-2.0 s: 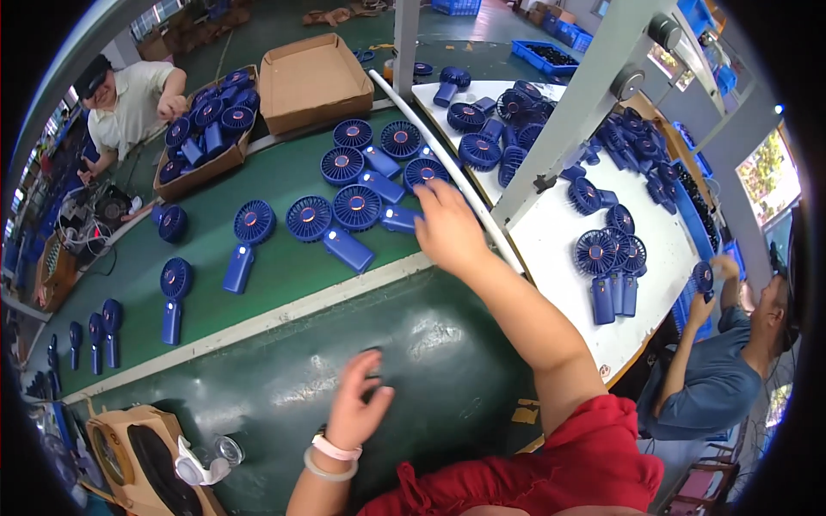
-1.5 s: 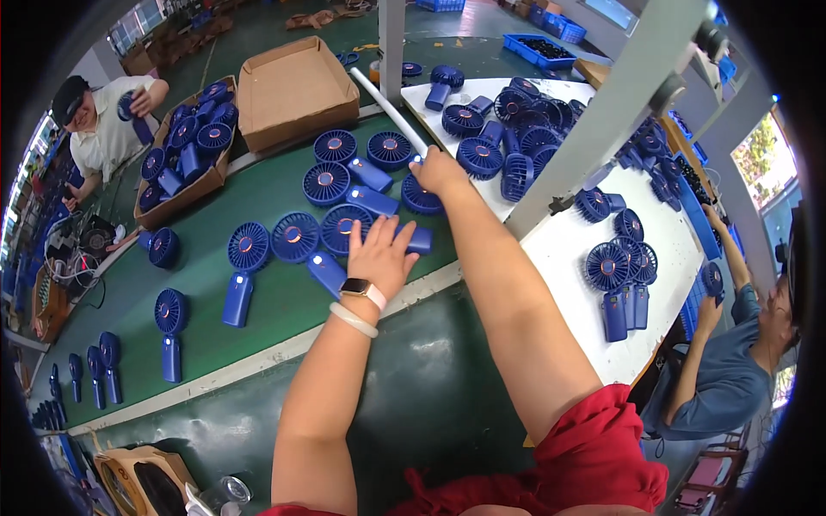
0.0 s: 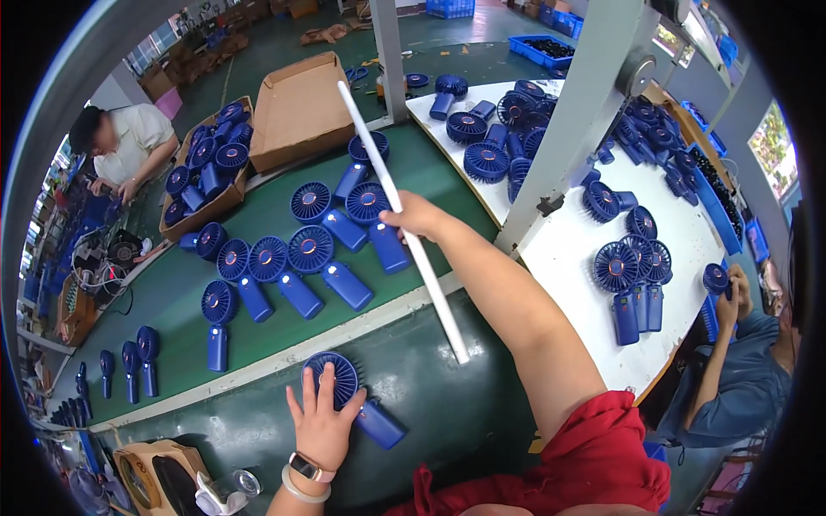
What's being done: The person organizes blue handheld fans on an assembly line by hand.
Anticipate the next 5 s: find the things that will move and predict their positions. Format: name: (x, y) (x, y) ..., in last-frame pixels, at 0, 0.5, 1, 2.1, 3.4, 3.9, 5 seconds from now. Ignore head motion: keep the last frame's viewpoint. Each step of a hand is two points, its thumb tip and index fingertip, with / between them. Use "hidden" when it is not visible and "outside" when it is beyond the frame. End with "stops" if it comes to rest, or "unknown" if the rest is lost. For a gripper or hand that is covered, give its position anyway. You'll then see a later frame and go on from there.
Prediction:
white plastic rod: (403, 217) (443, 197) (448, 209) stops
blue handheld fan: (348, 397) (324, 418) (294, 367) (285, 390) (273, 378) (265, 396) (280, 381)
blue handheld fan: (281, 275) (281, 275) (278, 282) (271, 349) (282, 350) (314, 342) (292, 368)
left hand: (349, 411)/(359, 394) (334, 446)/(303, 420) (297, 392)/(333, 366) (359, 407)/(326, 369) (316, 393)/(307, 369) (330, 414)/(318, 394) (327, 411)/(334, 371)
right hand: (379, 220)/(387, 204) (433, 202)/(436, 175) (336, 308)/(322, 274) (382, 316)/(345, 321) (360, 349)/(351, 328) (350, 357)/(342, 332) (360, 361)/(347, 337)

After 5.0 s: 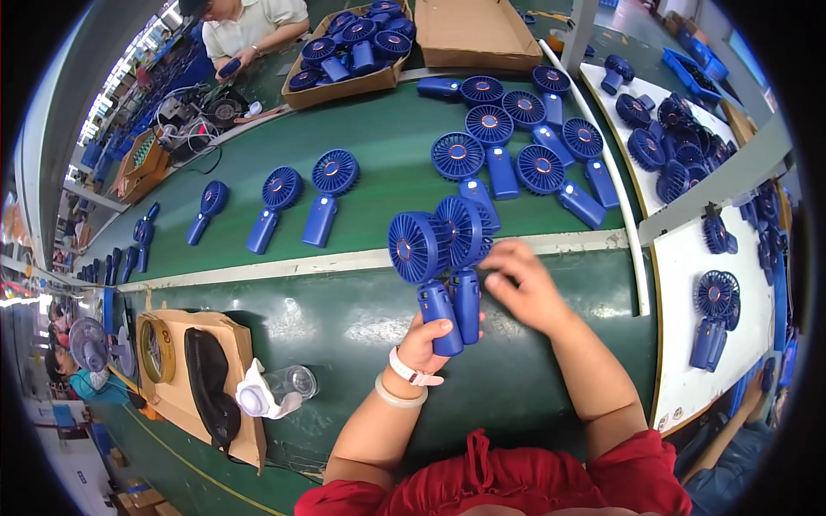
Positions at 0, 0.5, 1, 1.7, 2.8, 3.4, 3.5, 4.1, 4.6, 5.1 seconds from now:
blue handheld fan: (427, 275) (411, 278) (393, 281) (397, 289) (684, 282) (696, 256) stops
blue handheld fan: (465, 262) (446, 258) (418, 255) (432, 262) (700, 275) (709, 251) stops
blue handheld fan: (558, 184) (557, 181) (511, 229) (498, 240) (711, 271) hidden hidden hidden hidden hidden
blue handheld fan: (467, 178) (467, 178) (467, 178) (467, 178) (467, 178) (467, 178) (497, 172) (496, 209) (500, 212) (503, 212)
blue handheld fan: (328, 193) (328, 193) (328, 193) (328, 193) (458, 210) (453, 252) (451, 251) (443, 251) (436, 247) (430, 255)
left hand: (449, 323)/(461, 285) (433, 325)/(460, 288) (440, 322)/(445, 274) (450, 334)/(439, 270) (427, 242)/(460, 226) (479, 288)/(463, 258) (473, 280)/(463, 256) (471, 284)/(461, 248) (460, 277)/(450, 247) (409, 280)/(452, 260)
right hand: (497, 282)/(494, 253) (582, 215)/(582, 179) (502, 263)/(503, 232) (491, 271)/(488, 245) (678, 311)/(708, 294) (528, 231)/(538, 202) (513, 219)/(526, 188) (524, 265)/(501, 213) (547, 235)/(497, 220) (555, 225)/(498, 217)

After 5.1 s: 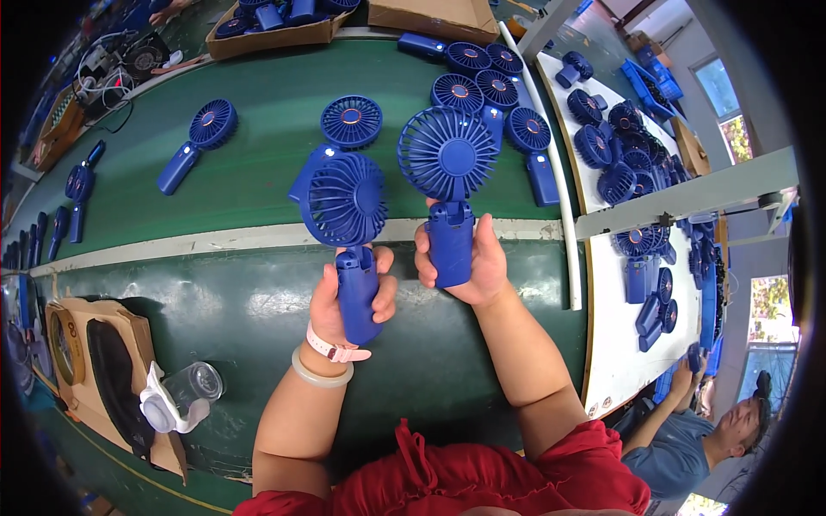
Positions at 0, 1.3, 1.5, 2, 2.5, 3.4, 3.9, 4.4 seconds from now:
blue handheld fan: (448, 193) (442, 197) (440, 202) (443, 202) (388, 216) (378, 232) (348, 224) (344, 228)
blue handheld fan: (350, 240) (358, 216) (366, 217) (339, 236) (350, 233) (328, 255) (308, 246) (301, 249)
left hand: (319, 264)/(371, 242) (350, 254)/(367, 220) (387, 278)/(363, 221) (378, 285)/(374, 258) (380, 287)/(386, 226) (387, 302)/(387, 224) (374, 285)/(375, 220) (362, 289)/(363, 217)
right hand: (494, 211)/(428, 196) (442, 227)/(430, 205) (436, 231)/(429, 205) (430, 233)/(429, 205) (400, 264)/(395, 222) (391, 279)/(398, 215) (408, 239)/(407, 191) (386, 289)/(378, 240)

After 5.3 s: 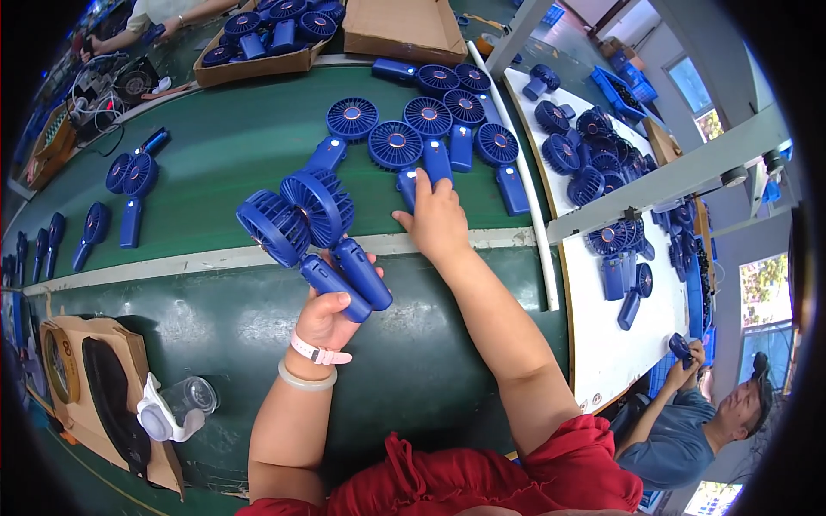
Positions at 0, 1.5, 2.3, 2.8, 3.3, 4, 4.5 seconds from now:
blue handheld fan: (336, 237) (338, 239) (346, 241) (369, 245) (505, 313) (617, 277) (617, 277)
blue handheld fan: (297, 254) (300, 257) (305, 260) (330, 269) (524, 351) (603, 286) (603, 286)
blue handheld fan: (404, 166) (439, 194) (423, 225) (404, 220) (515, 271) (638, 274) (638, 274)
blue handheld fan: (136, 195) (136, 195) (136, 195) (136, 195) (136, 195) (136, 195) (223, 175)
left hand: (345, 297)/(342, 239) (345, 304)/(347, 239) (359, 311)/(351, 246) (389, 320)/(376, 253) (414, 353)/(437, 308) (418, 332)/(430, 302) (420, 378)/(432, 370)
right hand: (403, 212)/(426, 172) (466, 217)/(418, 219) (409, 257)/(408, 224) (396, 280)/(400, 222) (506, 388)/(507, 320) (575, 284)/(597, 263) (249, 236)/(235, 211)

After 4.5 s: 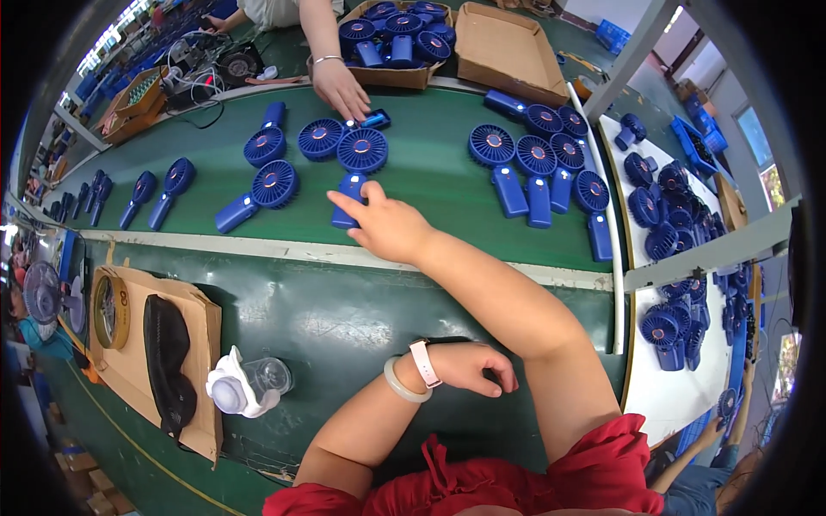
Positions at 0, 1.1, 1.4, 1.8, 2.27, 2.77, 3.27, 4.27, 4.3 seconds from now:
blue handheld fan: (499, 165) (499, 165) (502, 166) (493, 190) (528, 244) (534, 243) (531, 247) (520, 253) (519, 253)
blue handheld fan: (356, 173) (479, 259) (475, 249) (479, 253) (471, 261) (481, 259) stops
left hand: (495, 395)/(506, 390) (430, 277)/(469, 258) (409, 270)/(463, 259) (429, 271)/(464, 263) (468, 288)/(457, 259) (475, 309)/(460, 262) (477, 302)/(468, 267) (476, 310)/(463, 280) (477, 312)/(464, 282)
right hand: (358, 235)/(348, 208) (493, 288)/(499, 269) (498, 201)/(510, 173) (498, 223)/(503, 204) (520, 287)/(511, 247) (535, 280)/(516, 243) (538, 284)/(512, 248) (512, 281)/(510, 255) (511, 282)/(508, 256)

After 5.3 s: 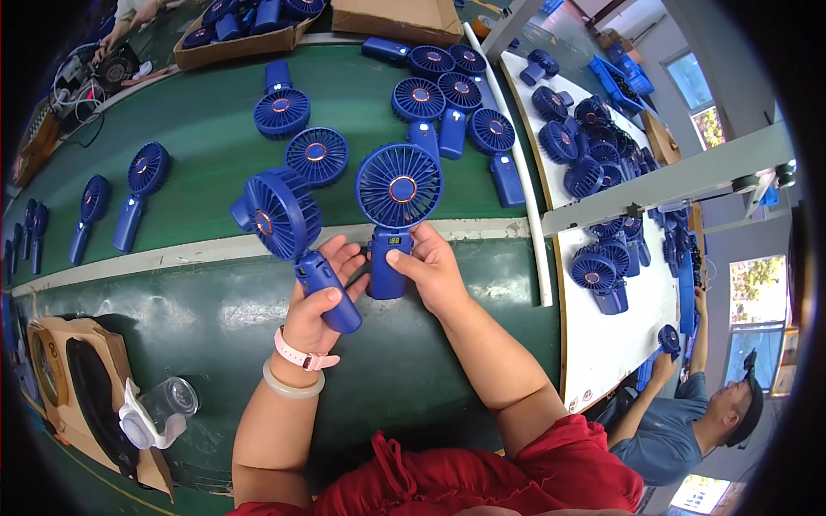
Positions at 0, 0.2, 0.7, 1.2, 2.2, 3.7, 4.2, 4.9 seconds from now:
blue handheld fan: (421, 121) (421, 121) (421, 121) (421, 121) (421, 121) (421, 168) (423, 192) (413, 201)
blue handheld fan: (394, 219) (360, 224) (420, 287) (344, 233) (341, 230) (267, 215) (320, 226) (343, 229)
blue handheld fan: (299, 249) (317, 245) (373, 278) (299, 249) (298, 249) (242, 245) (282, 248) (306, 259)
blue handheld fan: (299, 170) (299, 170) (315, 175) (372, 170) (400, 207) (199, 334) stops
left hand: (340, 292)/(342, 239) (344, 285)/(370, 248) (361, 353)/(416, 298) (323, 307)/(350, 235) (325, 304)/(347, 237) (273, 280)/(280, 224) (312, 301)/(328, 233) (353, 308)/(348, 234)
right hand: (389, 255)/(388, 218) (390, 258)/(382, 228) (324, 196)/(316, 176) (399, 184)/(376, 181) (414, 233)/(397, 214) (454, 223)/(409, 181) (433, 221)/(420, 199) (406, 235)/(403, 212)

